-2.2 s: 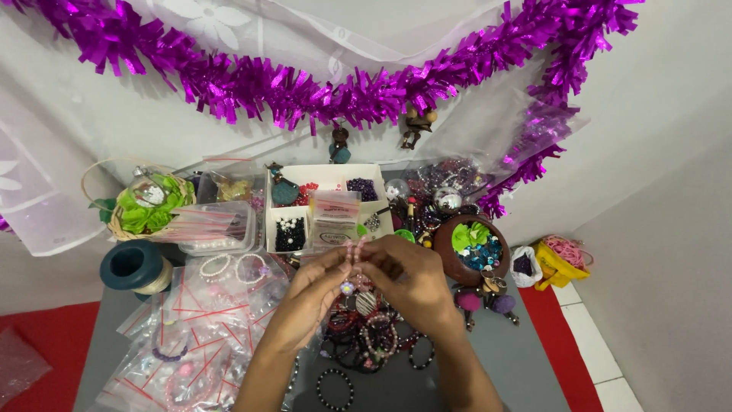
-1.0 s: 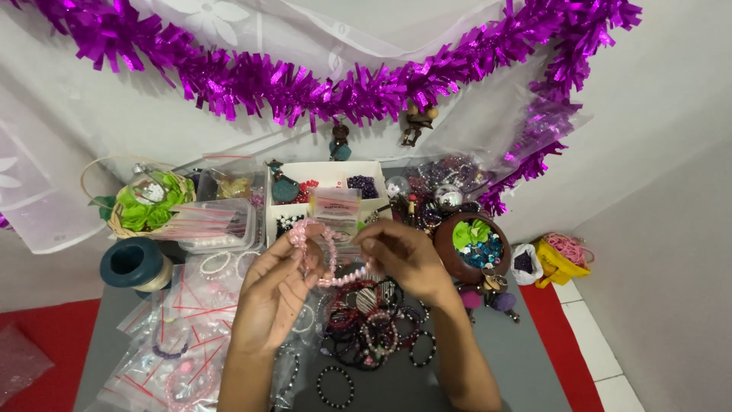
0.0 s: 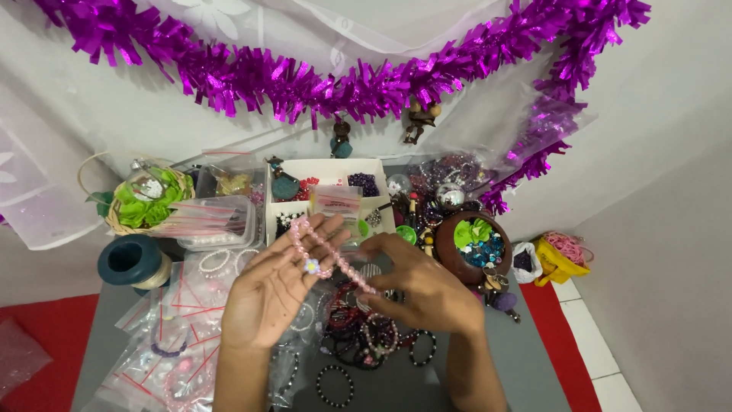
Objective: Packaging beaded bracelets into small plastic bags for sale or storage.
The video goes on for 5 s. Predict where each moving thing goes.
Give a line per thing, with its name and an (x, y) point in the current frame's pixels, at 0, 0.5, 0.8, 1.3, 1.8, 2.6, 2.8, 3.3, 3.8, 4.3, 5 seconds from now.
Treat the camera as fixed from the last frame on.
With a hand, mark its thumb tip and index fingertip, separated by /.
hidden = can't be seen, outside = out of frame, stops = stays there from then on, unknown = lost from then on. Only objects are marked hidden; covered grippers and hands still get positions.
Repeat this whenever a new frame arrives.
pink beaded bracelet with flower charm: (323, 254) (331, 249) (327, 244) (339, 249) (331, 248) (324, 249) (330, 249) (330, 237) (327, 241) (335, 247) (339, 256)
left hand: (294, 252)/(322, 218) (279, 242)/(288, 243) (313, 254)/(317, 225) (351, 262)/(353, 238) (324, 246)/(337, 234) (297, 245)/(324, 221) (308, 246)/(332, 220) (322, 244)/(335, 216) (317, 243)/(328, 216) (316, 251)/(338, 218) (314, 249)/(326, 241)
right hand: (359, 304)/(363, 299) (376, 260)/(366, 269) (374, 249)/(348, 235) (351, 258)/(353, 248) (342, 270)/(354, 242) (343, 274)/(345, 258) (347, 274)/(349, 261) (333, 267)/(347, 255) (344, 271)/(349, 259) (344, 278)/(356, 254) (362, 275)/(362, 252)

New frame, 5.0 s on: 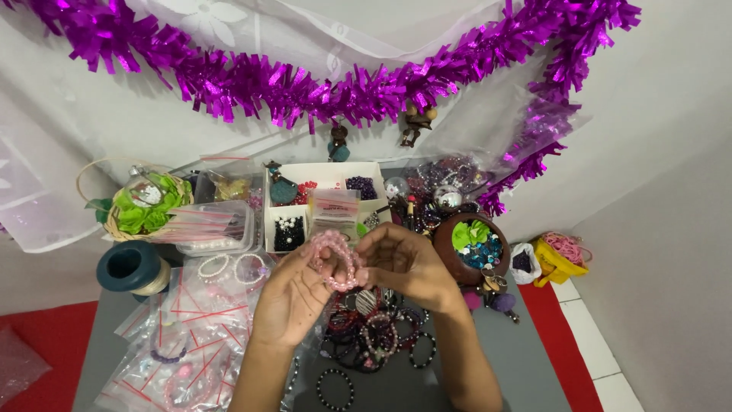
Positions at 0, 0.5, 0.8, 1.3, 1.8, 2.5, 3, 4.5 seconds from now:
pink beaded bracelet with flower charm: (336, 260) (339, 266) (344, 269) (345, 267) (339, 249) (340, 258) (349, 274) (345, 277)
left hand: (312, 253)/(324, 245) (326, 263)/(338, 259) (333, 270)/(346, 266) (327, 264)/(348, 251) (320, 268)/(330, 235) (336, 268)/(346, 238) (350, 285)/(357, 264) (334, 272)/(338, 254)
right hand: (360, 278)/(359, 255) (356, 267)/(344, 249) (357, 265)/(354, 252) (362, 259)/(359, 242) (347, 283)/(357, 246) (368, 251)/(373, 248) (358, 279)/(358, 273) (366, 290)/(361, 275)

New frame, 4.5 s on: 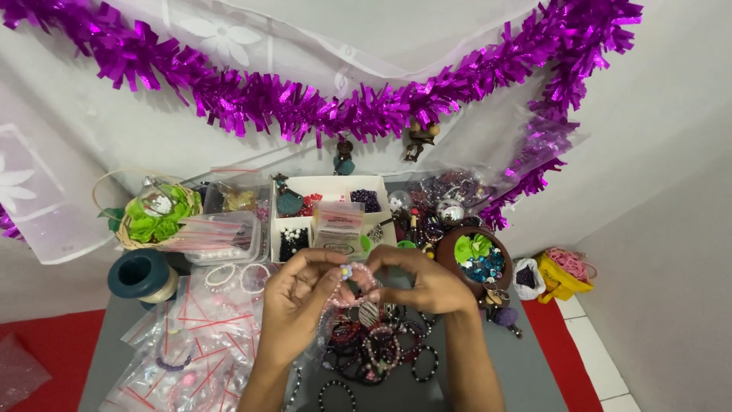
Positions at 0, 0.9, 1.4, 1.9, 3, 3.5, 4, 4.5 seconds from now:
pink beaded bracelet with flower charm: (352, 284) (360, 277) (361, 271) (360, 277) (378, 266) (365, 282) (335, 253) (322, 244)
left hand: (341, 278)/(345, 261) (332, 278)/(325, 254) (350, 284)/(349, 257) (353, 278)/(355, 263) (365, 303)/(373, 312) (348, 275)/(364, 271) (312, 255)/(319, 246) (303, 253)/(310, 222)
right hand: (372, 297)/(367, 283) (384, 256)/(379, 244) (373, 265)/(363, 254) (368, 281)/(368, 245) (401, 244)/(404, 239) (375, 295)/(371, 281) (383, 261)/(383, 246) (395, 260)/(371, 257)

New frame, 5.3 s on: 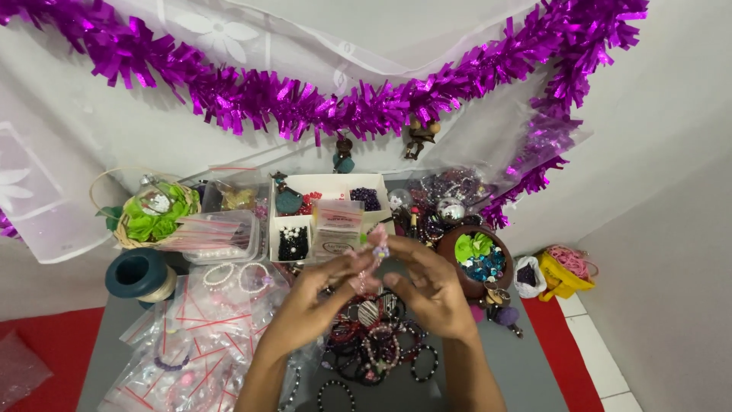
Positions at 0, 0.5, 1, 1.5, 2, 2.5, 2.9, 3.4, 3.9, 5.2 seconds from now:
pink beaded bracelet with flower charm: (372, 256) (329, 264) (346, 250) (339, 257) (314, 276) (311, 282) (316, 283) (316, 289) (299, 287) (350, 280)
left hand: (364, 281)/(378, 259) (317, 273)/(331, 277) (345, 271)/(349, 248) (329, 272)/(331, 237) (274, 266)/(290, 281) (292, 252)/(288, 278) (302, 249)/(306, 263) (307, 247)/(305, 282) (287, 251)/(284, 284) (328, 254)/(347, 260)
right hand: (385, 277)/(380, 242) (365, 289)/(376, 280) (366, 264)/(361, 238) (348, 276)/(363, 242) (349, 278)/(344, 274) (339, 279)/(337, 269) (335, 284)/(331, 273) (339, 285)/(331, 277) (328, 310)/(332, 291) (365, 288)/(365, 273)

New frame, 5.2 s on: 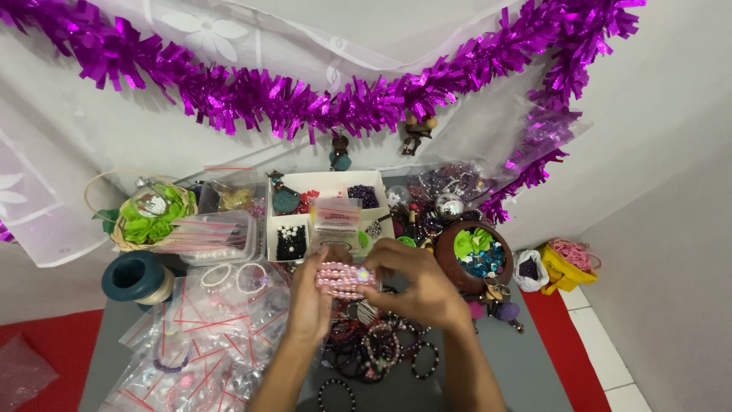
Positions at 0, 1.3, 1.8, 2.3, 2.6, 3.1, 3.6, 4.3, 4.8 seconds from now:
pink beaded bracelet with flower charm: (345, 280) (353, 255) (361, 249) (361, 252) (373, 245) (368, 256) (356, 261) (356, 256) (393, 234)
left hand: (323, 254)/(343, 259) (355, 275)/(351, 262) (376, 276)/(367, 262) (368, 272)/(360, 260) (340, 262)/(332, 231) (353, 270)/(352, 249) (340, 262)/(339, 237) (328, 261)/(332, 230) (321, 308)/(296, 318)
right hand: (360, 288)/(360, 273) (385, 248)/(374, 255) (364, 248)/(358, 246) (370, 249)/(361, 245) (384, 243)/(374, 243) (378, 252)/(371, 246) (358, 262)/(350, 255) (356, 258)/(348, 251) (392, 232)/(389, 232)

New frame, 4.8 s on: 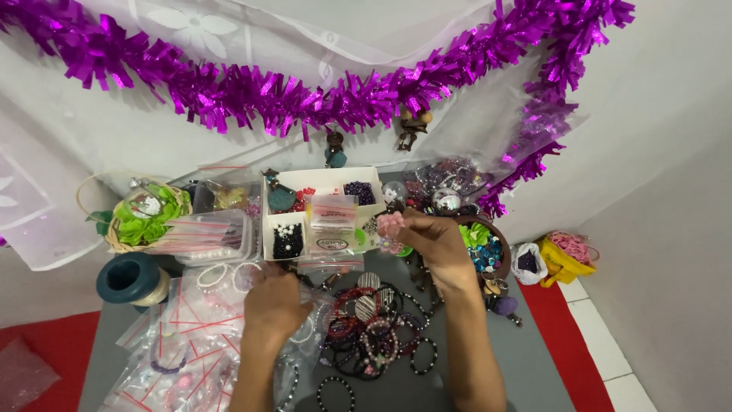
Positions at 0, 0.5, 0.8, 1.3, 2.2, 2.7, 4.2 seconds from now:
pink beaded bracelet with flower charm: (390, 231) (398, 233) (400, 235) (403, 279) (404, 272) (384, 265) (375, 271)
small clear zip bag: (311, 309) (320, 311) (344, 308) (350, 300) (347, 284) (347, 274) (351, 277)
left hand: (319, 306)/(295, 316) (318, 307)/(306, 301) (333, 299)/(333, 288) (347, 298)/(355, 277) (375, 307)/(368, 252) (377, 303)/(359, 244) (379, 305)/(360, 244)
right hand: (389, 229)/(386, 229) (397, 229)/(399, 237) (405, 232)/(398, 234) (421, 275)/(412, 278) (425, 269)/(416, 276) (399, 256)/(387, 266) (390, 261)/(384, 274)

